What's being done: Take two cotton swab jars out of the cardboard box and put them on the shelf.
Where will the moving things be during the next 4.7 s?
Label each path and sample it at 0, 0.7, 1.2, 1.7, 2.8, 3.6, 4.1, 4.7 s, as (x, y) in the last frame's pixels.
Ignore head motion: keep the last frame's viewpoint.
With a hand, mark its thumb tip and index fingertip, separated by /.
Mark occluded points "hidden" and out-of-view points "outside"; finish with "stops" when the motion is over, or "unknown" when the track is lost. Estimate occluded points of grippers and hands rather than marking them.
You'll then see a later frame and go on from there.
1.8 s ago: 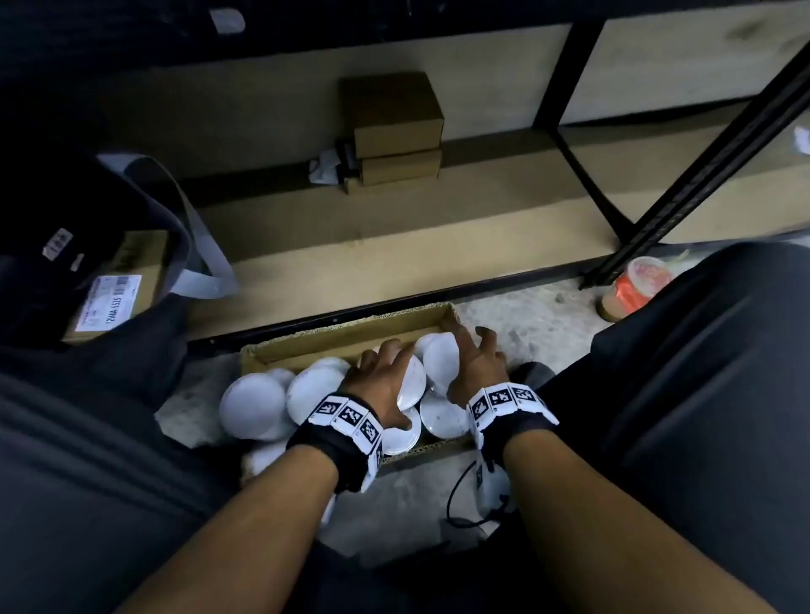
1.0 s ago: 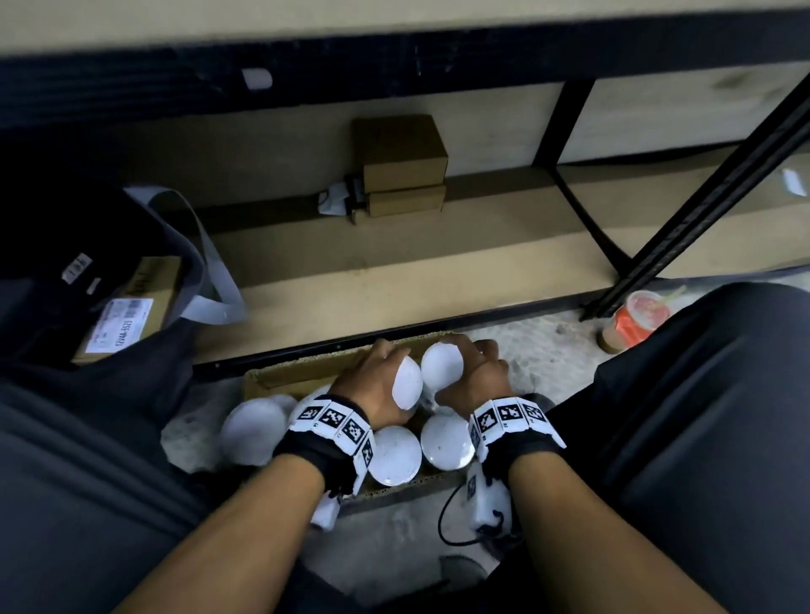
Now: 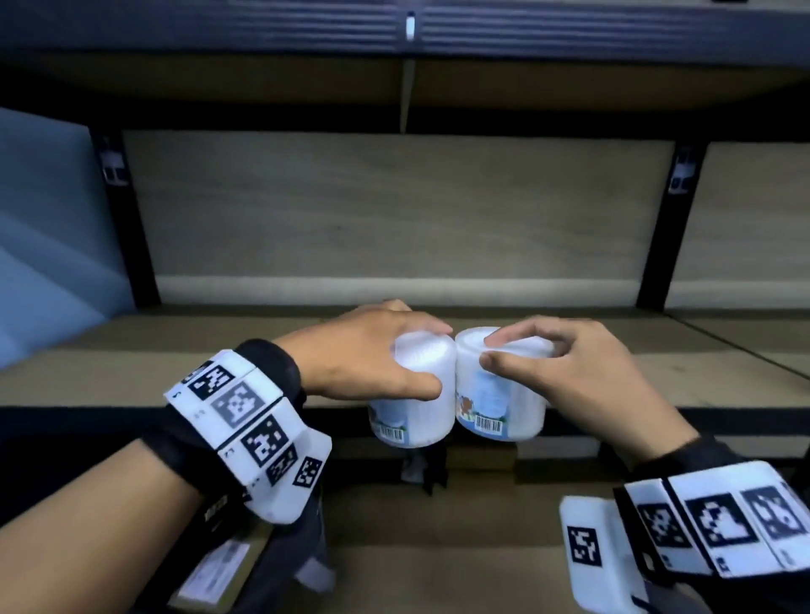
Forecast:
white cotton swab jar: (413, 392) (393, 367) (393, 366) (426, 360) (513, 331) (509, 319) stops
white cotton swab jar: (500, 386) (460, 364) (457, 364) (486, 361) (562, 332) (549, 318) stops
left hand: (434, 381)/(456, 325) (413, 357)/(426, 325) (403, 366)/(422, 331) (434, 357)/(455, 329) (517, 327)/(531, 305) (511, 314)/(522, 293) (513, 327)/(520, 291) (540, 394)/(542, 362)
right hand: (487, 361)/(493, 348) (444, 342)/(455, 339) (457, 357)/(444, 329) (502, 347)/(473, 331) (564, 323)/(555, 313) (561, 312)/(546, 302) (578, 318)/(551, 297) (610, 395)/(586, 366)

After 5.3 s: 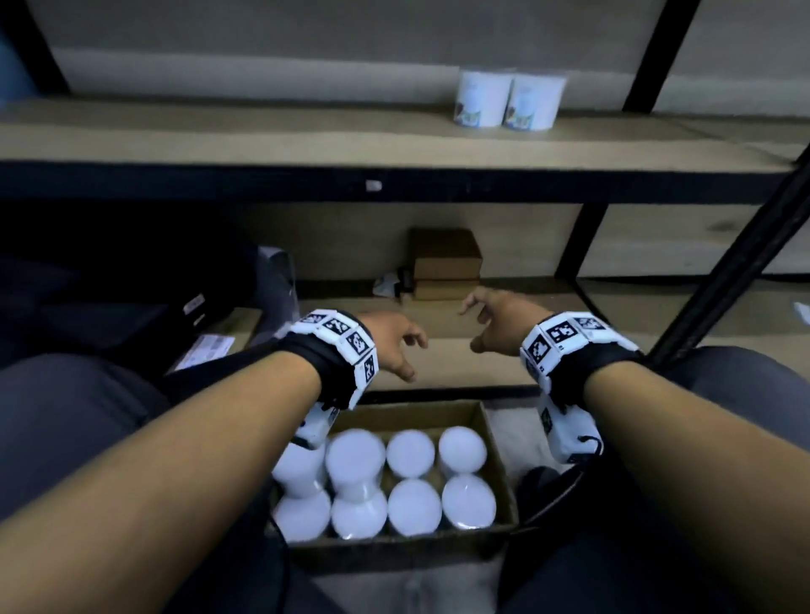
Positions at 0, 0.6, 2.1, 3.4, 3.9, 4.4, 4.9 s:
white cotton swab jar: (299, 466) (308, 451) (314, 423) (368, 78) (372, 94) (371, 102) (371, 108)
white cotton swab jar: (354, 461) (347, 452) (358, 419) (461, 72) (452, 89) (449, 101) (445, 109)
left hand: (416, 377)/(424, 345) (309, 493)/(328, 415) (318, 445)/(322, 386) (405, 73)/(401, 50) (399, 90)/(396, 67) (395, 96)/(402, 62) (386, 88)/(400, 69)
right hand: (472, 347)/(463, 316) (364, 488)/(358, 414) (372, 445)/(356, 392) (457, 77)/(447, 36) (446, 88)/(440, 62) (444, 101)/(442, 74) (460, 101)/(434, 82)

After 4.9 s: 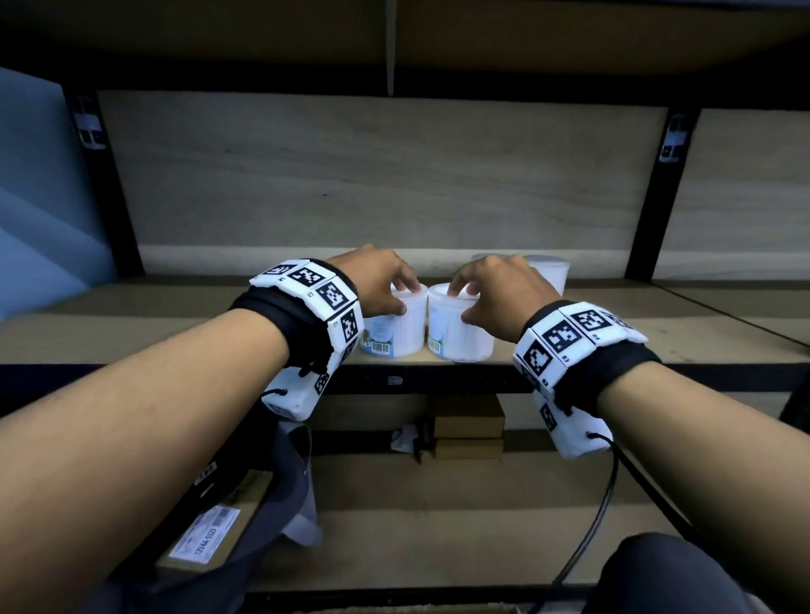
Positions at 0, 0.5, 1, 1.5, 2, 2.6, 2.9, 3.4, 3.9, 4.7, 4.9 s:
white cotton swab jar: (394, 323) (396, 305) (401, 291) (404, 283) stops
white cotton swab jar: (459, 324) (456, 306) (454, 292) (452, 285) (452, 283) stops
left hand: (406, 304)/(419, 286) (407, 290)/(417, 273) (412, 274)/(422, 260) (413, 269)/(420, 256) (412, 268)/(418, 253) (431, 291)/(432, 253) (460, 322)/(459, 287) (515, 474)/(512, 449) outside/(476, 606) outside outside
right hand: (473, 311)/(449, 296) (456, 305)/(446, 283) (455, 291)/(448, 272) (456, 280)/(448, 263) (458, 272)/(445, 262) (530, 278)/(503, 254) (550, 302)/(522, 278) (563, 460)/(539, 457) outside/(499, 587) outside outside

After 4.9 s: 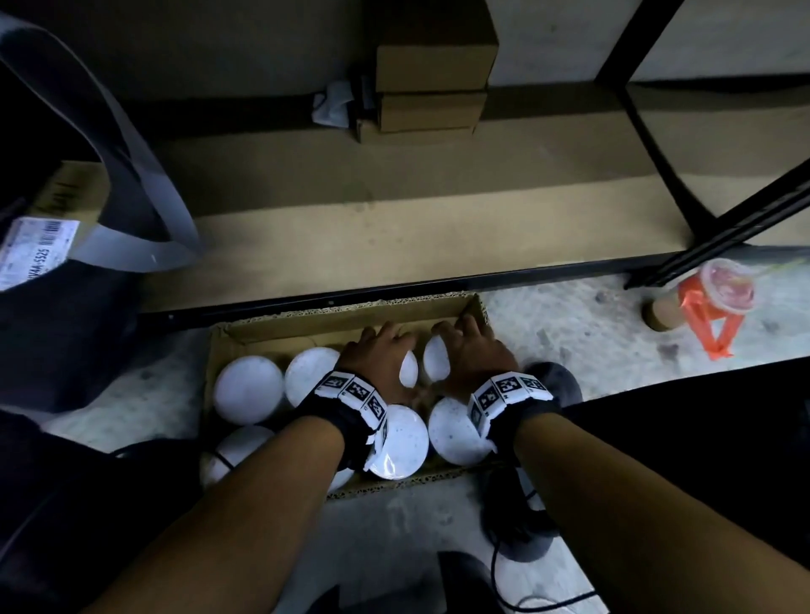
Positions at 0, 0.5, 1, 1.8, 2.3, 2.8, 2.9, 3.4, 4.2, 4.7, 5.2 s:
white cotton swab jar: (404, 368) (406, 359) (392, 327) hidden hidden hidden hidden hidden hidden hidden hidden
white cotton swab jar: (438, 358) (440, 352) (453, 327) hidden hidden hidden hidden hidden hidden hidden hidden
left hand: (426, 394)/(419, 342) (424, 395)/(410, 338) (413, 356)/(400, 287) unknown
right hand: (430, 383)/(440, 331) (430, 376)/(441, 320) (438, 345)/(446, 261) unknown

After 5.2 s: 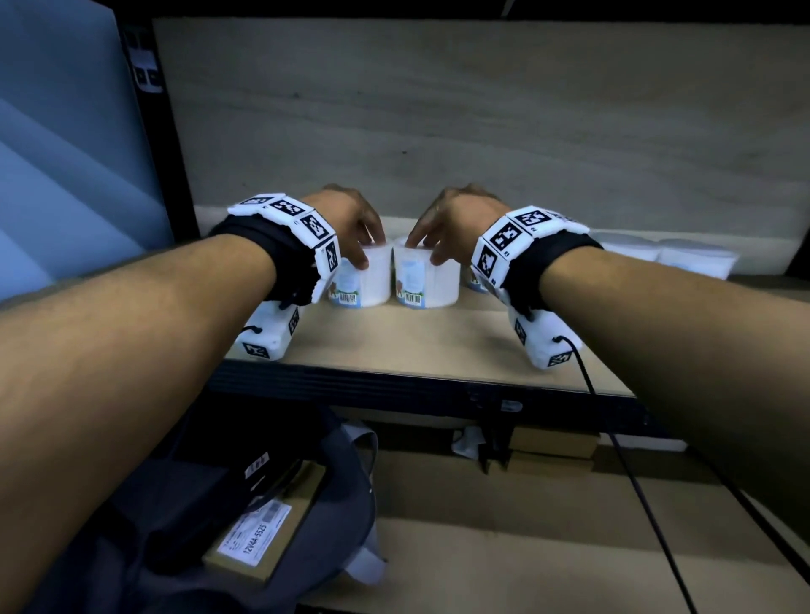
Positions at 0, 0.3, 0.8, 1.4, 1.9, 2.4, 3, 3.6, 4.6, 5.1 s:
white cotton swab jar: (361, 275) (365, 266) (378, 260) (375, 251) stops
white cotton swab jar: (427, 275) (426, 267) (435, 263) (434, 248) stops
left hand: (364, 265)/(379, 242) (370, 256)/(384, 233) (381, 252)/(396, 230) (417, 260)/(426, 227) (518, 355)/(521, 315) (610, 524)/(605, 460) outside/(554, 589) outside outside outside
right hand: (446, 256)/(411, 245) (440, 252)/(409, 238) (451, 242)/(422, 231) (483, 252)/(464, 219) (613, 348)/(589, 299) (684, 517)/(652, 441) outside/(609, 590) outside outside outside

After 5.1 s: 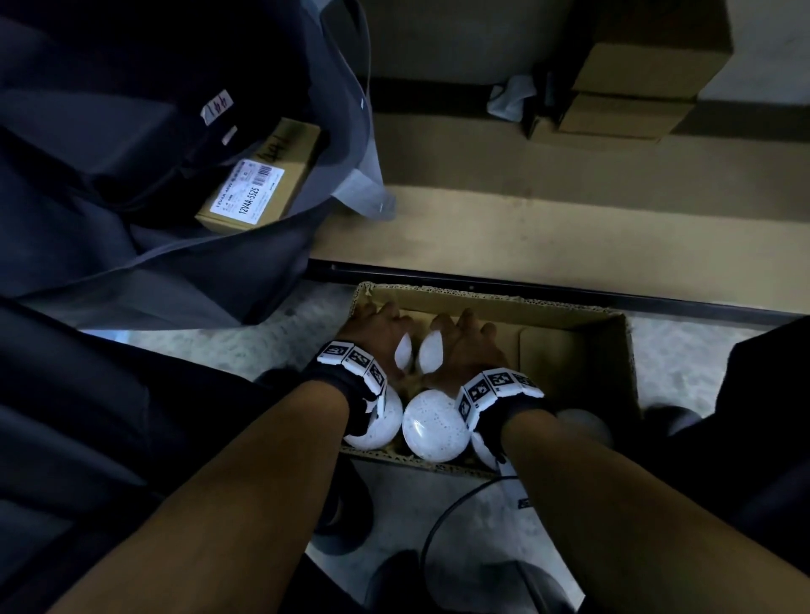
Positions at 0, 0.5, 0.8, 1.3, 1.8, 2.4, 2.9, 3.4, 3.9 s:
white cotton swab jar: (400, 353) (417, 339) (442, 321) (771, 205) hidden hidden hidden hidden hidden
white cotton swab jar: (432, 352) (456, 345) (508, 335) outside hidden hidden hidden hidden hidden
left hand: (410, 378)/(410, 337) (421, 359)/(415, 331) (461, 335)/(459, 265) outside/(782, 16) unknown
right hand: (413, 381)/(436, 323) (443, 353)/(458, 309) (492, 340)/(499, 267) outside unknown

